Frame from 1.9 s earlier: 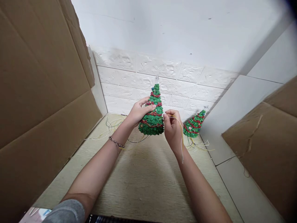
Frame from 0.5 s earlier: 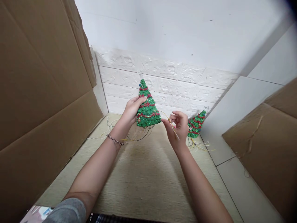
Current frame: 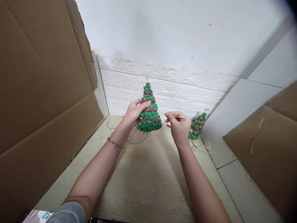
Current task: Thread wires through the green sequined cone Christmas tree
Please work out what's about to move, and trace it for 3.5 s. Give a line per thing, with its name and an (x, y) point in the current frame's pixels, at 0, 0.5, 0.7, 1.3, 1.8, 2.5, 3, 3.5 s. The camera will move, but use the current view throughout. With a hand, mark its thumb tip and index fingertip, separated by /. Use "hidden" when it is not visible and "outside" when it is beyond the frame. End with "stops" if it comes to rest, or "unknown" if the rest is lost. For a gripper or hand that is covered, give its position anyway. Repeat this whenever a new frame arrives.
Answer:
yellow and white wire bunch: (170, 116) (164, 114) (163, 116) (161, 117) (160, 119) (158, 118) (159, 118) (160, 117)
left hand: (152, 102)/(150, 101) (153, 103)/(151, 102) (153, 104)/(152, 103) (154, 105)/(153, 104) (155, 107)/(154, 102) (156, 108)/(156, 104) (155, 107)/(155, 104) (155, 106)/(152, 100)
right hand: (165, 112)/(166, 115) (167, 112)/(168, 111) (165, 113)/(165, 114) (161, 119)/(159, 120) (160, 120)/(157, 124) (159, 117)/(159, 120) (160, 117)/(158, 120) (162, 116)/(160, 120)

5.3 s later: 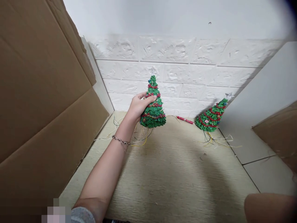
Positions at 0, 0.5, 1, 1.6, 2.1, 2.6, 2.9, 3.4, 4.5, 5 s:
green sequined cone Christmas tree: (153, 105) (150, 104) (152, 103) (159, 106) (158, 102) (122, 83) (123, 83) (133, 88) (157, 105) (156, 105)
yellow and white wire bunch: hidden hidden hidden hidden hidden (145, 119) (135, 127) (161, 108) (186, 100) (184, 101)
left hand: (158, 97)/(155, 95) (154, 94)/(150, 94) (154, 91)/(152, 92) (161, 96)/(160, 90) (164, 99)/(158, 89) (118, 71)/(119, 76) (117, 71)/(117, 73) (128, 75)/(132, 78) (164, 104)/(152, 88) (164, 102)/(150, 89)

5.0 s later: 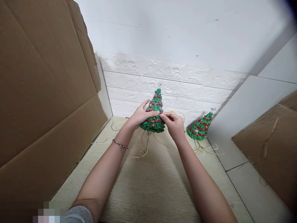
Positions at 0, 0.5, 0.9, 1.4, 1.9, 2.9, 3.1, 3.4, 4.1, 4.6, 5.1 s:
green sequined cone Christmas tree: (154, 114) (154, 114) (155, 114) (155, 114) (155, 114) (156, 115) (155, 114) (157, 116) (151, 109) (151, 108) (153, 111)
yellow and white wire bunch: (178, 113) (178, 117) (177, 120) (175, 122) (174, 117) (175, 124) (176, 124) (177, 123) (166, 117) (168, 112) (168, 113)
left hand: (161, 113)/(150, 100) (160, 114)/(149, 99) (161, 115)/(149, 99) (161, 113)/(148, 99) (161, 114)/(149, 100) (163, 115)/(151, 100) (162, 114)/(149, 99) (165, 117)/(152, 100) (157, 107)/(142, 96) (156, 107)/(141, 96) (160, 110)/(145, 97)
right hand: (160, 115)/(159, 117) (159, 118)/(158, 121) (163, 114)/(159, 115) (161, 114)/(158, 108) (159, 114)/(155, 108) (163, 114)/(161, 102) (164, 114)/(173, 98) (168, 112)/(169, 98) (162, 124)/(167, 133) (170, 116)/(170, 110) (172, 114)/(170, 114)

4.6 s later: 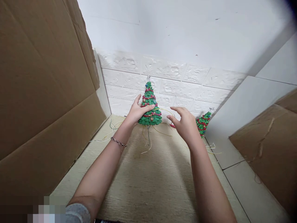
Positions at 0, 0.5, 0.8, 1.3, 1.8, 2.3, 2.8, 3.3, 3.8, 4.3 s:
green sequined cone Christmas tree: (149, 107) (152, 110) (154, 112) (150, 108) (151, 109) (153, 111) (154, 111) (156, 117) (157, 119) (159, 121)
yellow and white wire bunch: (167, 111) (167, 112) (163, 116) (164, 116) (162, 116) (160, 116) (163, 115) (167, 115) (167, 118) hidden
left hand: (155, 105)/(140, 95) (158, 109)/(144, 96) (160, 114)/(147, 95) (156, 109)/(141, 94) (157, 111)/(143, 94) (159, 114)/(146, 95) (160, 114)/(147, 94) (161, 119)/(154, 99) (161, 122)/(155, 98) (166, 127)/(159, 102)
right hand: (169, 115)/(169, 109) (171, 113)/(168, 113) (162, 118)/(161, 121) (169, 118)/(166, 120) (163, 120)/(163, 117) (160, 119)/(157, 119) (160, 117)/(162, 117) (169, 112)/(169, 110) (167, 115)/(169, 115) (168, 111)/(171, 109)

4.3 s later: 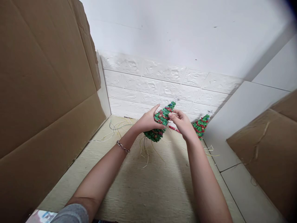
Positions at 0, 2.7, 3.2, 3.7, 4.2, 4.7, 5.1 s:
green sequined cone Christmas tree: (159, 123) (126, 92) (131, 95) (135, 97) (151, 112) (160, 127) (161, 130)
yellow and white wire bunch: hidden hidden (135, 127) (159, 119) (176, 115) (183, 124) (183, 123)
left hand: (166, 128)/(159, 104) (137, 95)/(118, 80) unknown
right hand: (168, 113)/(170, 111) (181, 111)/(174, 112) (128, 131)/(134, 129) (158, 127)/(156, 127) (175, 119)/(176, 121) (165, 118)/(164, 117) (166, 118)/(164, 118)

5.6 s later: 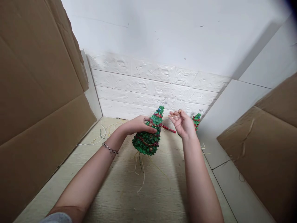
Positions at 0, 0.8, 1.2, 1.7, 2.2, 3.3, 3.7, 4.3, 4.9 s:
green sequined cone Christmas tree: (150, 133) (144, 125) (144, 125) (144, 126) (145, 127) (144, 119) (143, 118) (146, 120) (145, 120)
yellow and white wire bunch: (173, 116) (162, 116) (158, 118) (157, 122) (157, 124) (156, 117) (159, 116) (163, 119) (162, 119)
left hand: (158, 133)/(157, 129) (154, 124)/(150, 120) (153, 125)/(148, 120) (153, 128)/(149, 119) (154, 130)/(150, 123) (152, 120)/(146, 112) (152, 118)/(145, 111) (155, 122)/(148, 112) (154, 123)/(147, 112)
right hand: (179, 108)/(179, 112) (160, 116)/(158, 118) (158, 119)/(155, 120) (158, 123)/(158, 127) (157, 124)/(158, 129) (156, 117)/(155, 120) (161, 119)/(160, 117) (168, 124)/(166, 127) (168, 123)/(168, 128)

